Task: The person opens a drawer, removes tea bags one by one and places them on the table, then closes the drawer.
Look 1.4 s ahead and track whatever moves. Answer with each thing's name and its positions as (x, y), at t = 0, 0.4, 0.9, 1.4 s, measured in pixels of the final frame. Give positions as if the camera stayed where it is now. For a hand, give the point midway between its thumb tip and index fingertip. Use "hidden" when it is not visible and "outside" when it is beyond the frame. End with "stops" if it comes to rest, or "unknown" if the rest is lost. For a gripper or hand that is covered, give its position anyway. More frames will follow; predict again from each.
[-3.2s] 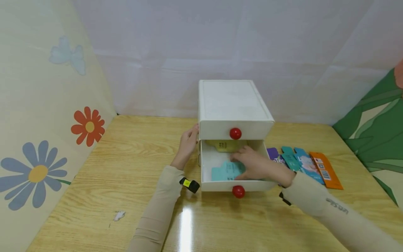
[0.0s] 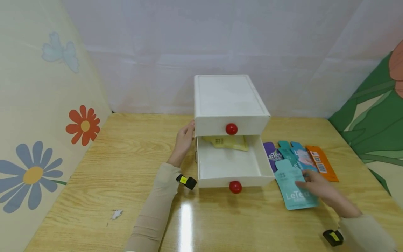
right hand: (308, 177) (310, 178) (304, 158) unknown

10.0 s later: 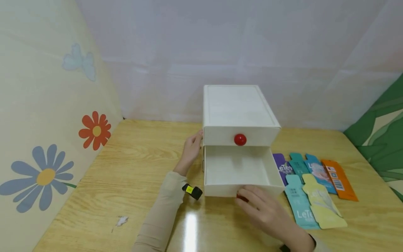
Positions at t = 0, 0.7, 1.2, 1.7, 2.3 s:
white drawer with red knob: (242, 178) (241, 170) (239, 164) (238, 158) (236, 153)
right hand: (246, 205) (246, 190) (245, 180) (242, 170) (240, 162)

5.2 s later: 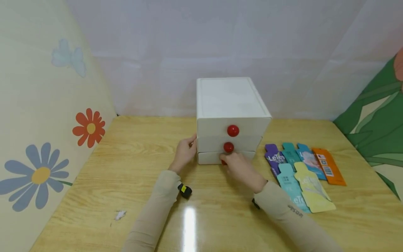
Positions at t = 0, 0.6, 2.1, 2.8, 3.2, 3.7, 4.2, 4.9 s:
white drawer with red knob: (225, 158) (226, 159) (226, 159) (226, 159) (226, 159) (228, 161) (228, 161) (229, 166)
left hand: (205, 137) (206, 137) (207, 137) (217, 144) (216, 146) (216, 145) (215, 140) (214, 139)
right hand: (234, 165) (234, 166) (236, 168) (233, 165) (233, 167) (234, 169) (234, 170) (236, 179)

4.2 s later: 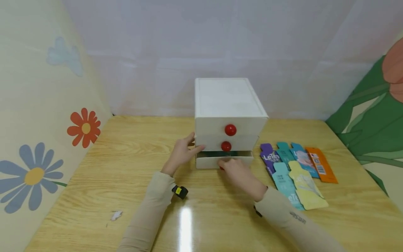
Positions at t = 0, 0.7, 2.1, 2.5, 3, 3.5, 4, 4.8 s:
blue tea bag: hidden (221, 158) (222, 163) (223, 166) (224, 171) (225, 174) stops
white drawer with red knob: (224, 160) (225, 165) (227, 170) (228, 173) (229, 177) (230, 180) stops
right hand: (231, 169) (232, 177) (233, 186) (234, 191) (235, 198) (235, 205) (241, 180) (236, 171)

